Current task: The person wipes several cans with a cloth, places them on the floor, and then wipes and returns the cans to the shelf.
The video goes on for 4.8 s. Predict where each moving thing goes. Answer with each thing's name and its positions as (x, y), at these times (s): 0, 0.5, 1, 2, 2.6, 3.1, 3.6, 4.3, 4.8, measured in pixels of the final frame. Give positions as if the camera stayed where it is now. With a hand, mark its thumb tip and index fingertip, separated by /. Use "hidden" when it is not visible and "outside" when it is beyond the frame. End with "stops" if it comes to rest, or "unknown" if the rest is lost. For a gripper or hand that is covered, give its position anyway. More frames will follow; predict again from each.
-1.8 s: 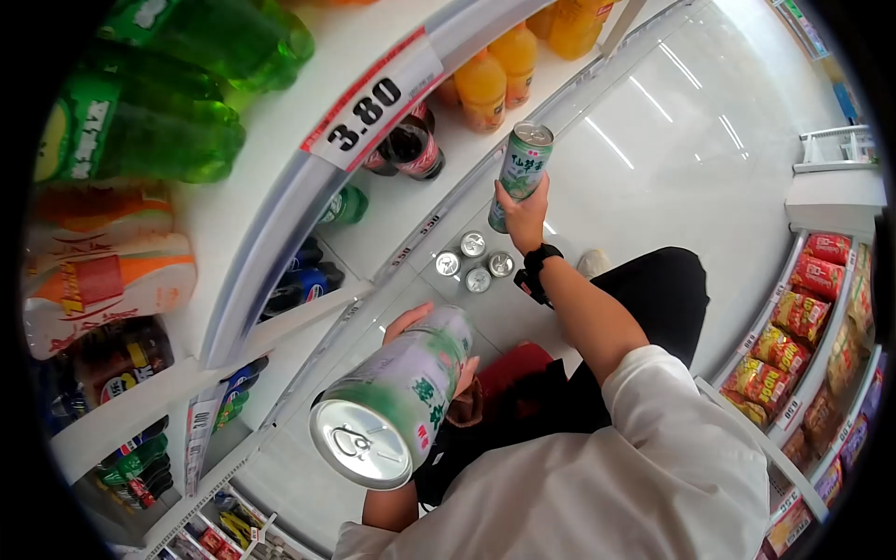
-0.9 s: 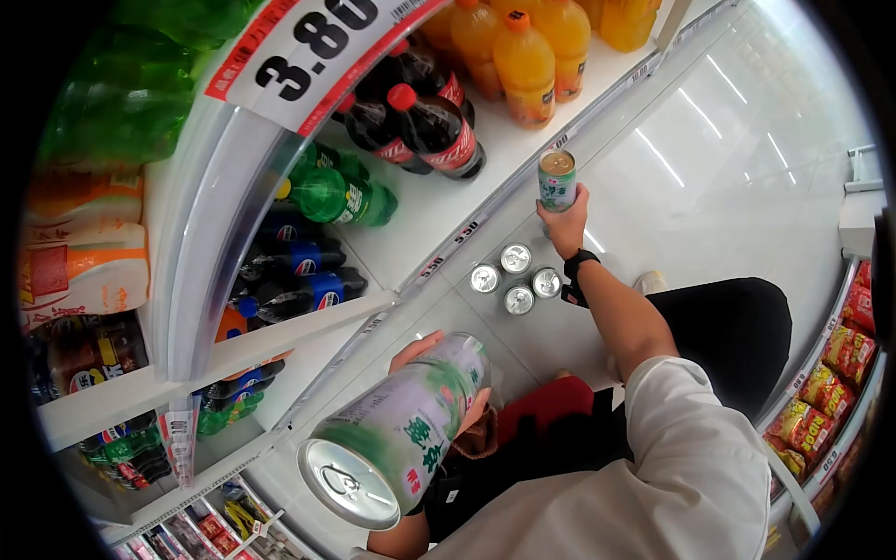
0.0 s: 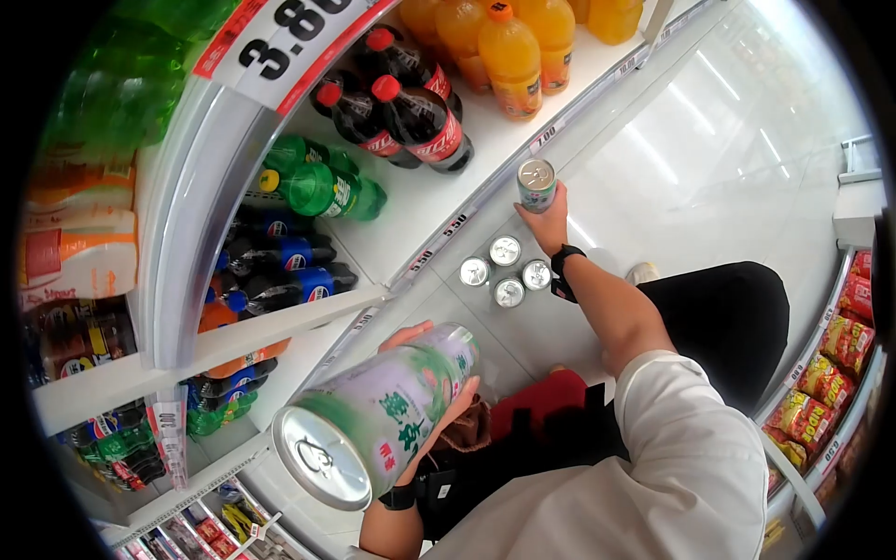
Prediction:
green and lilac drink can: (536, 185) (542, 205) (532, 232) (561, 265) (552, 257) (544, 281) stops
green and lilac drink can: (357, 431) (379, 378) (412, 297) (387, 301) (377, 284) (430, 248) (469, 330) (490, 251) (573, 184)
green and lilac drink can: (440, 360) (447, 375) (430, 396) (423, 393) (420, 370) (450, 344) (438, 342) (421, 339) (380, 353)
left hand: (466, 381)/(422, 327) (474, 393)/(448, 363) (465, 410)/(425, 369) (462, 400)/(433, 366) (460, 377)/(426, 343) (489, 364)/(441, 319) (497, 358)/(450, 319) (471, 349)/(431, 317) (423, 360)/(383, 330)
right hand: (516, 201)/(548, 177) (523, 220)/(544, 189) (541, 224)/(535, 182) (567, 259)/(575, 228) (557, 254)/(568, 224) (425, 417)/(395, 318) (455, 490)/(409, 461) (458, 346)/(475, 245) (558, 197)/(577, 161)

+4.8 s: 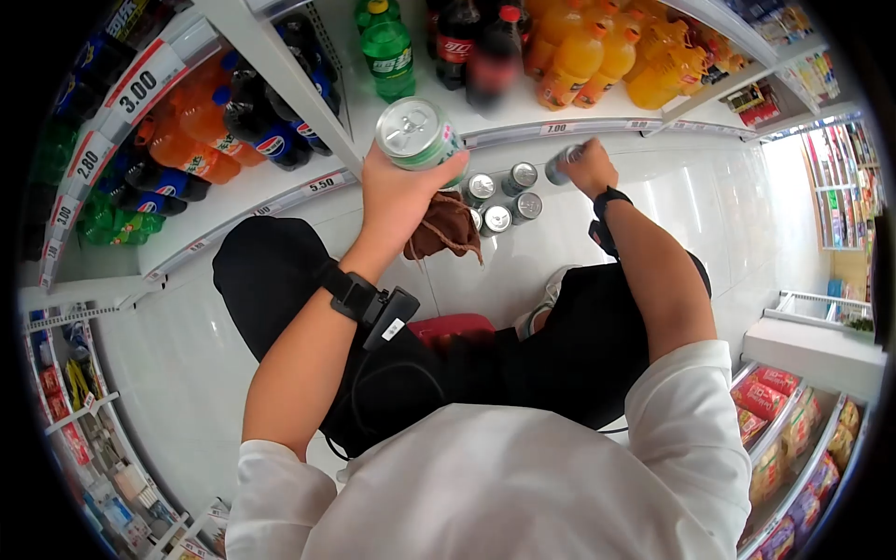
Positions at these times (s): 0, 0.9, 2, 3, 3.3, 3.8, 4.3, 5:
green and lilac drink can: (566, 165) (547, 176) (544, 179) stops
green and lilac drink can: (419, 139) (437, 129) (441, 130) (492, 166) (532, 167) (566, 219) (555, 207) (551, 212)
left hand: (463, 154)/(429, 128) (479, 144)/(449, 123) (478, 146)/(447, 121) (504, 202)/(485, 148) (471, 159)/(448, 129) (460, 142)/(444, 124) stops
right hand: (560, 158)/(584, 144) (544, 180)/(556, 164) (541, 182)/(551, 165) (478, 182)/(493, 137) (520, 171)/(547, 147) (557, 210)/(580, 198) (545, 208)/(570, 188) (537, 214)/(557, 186)

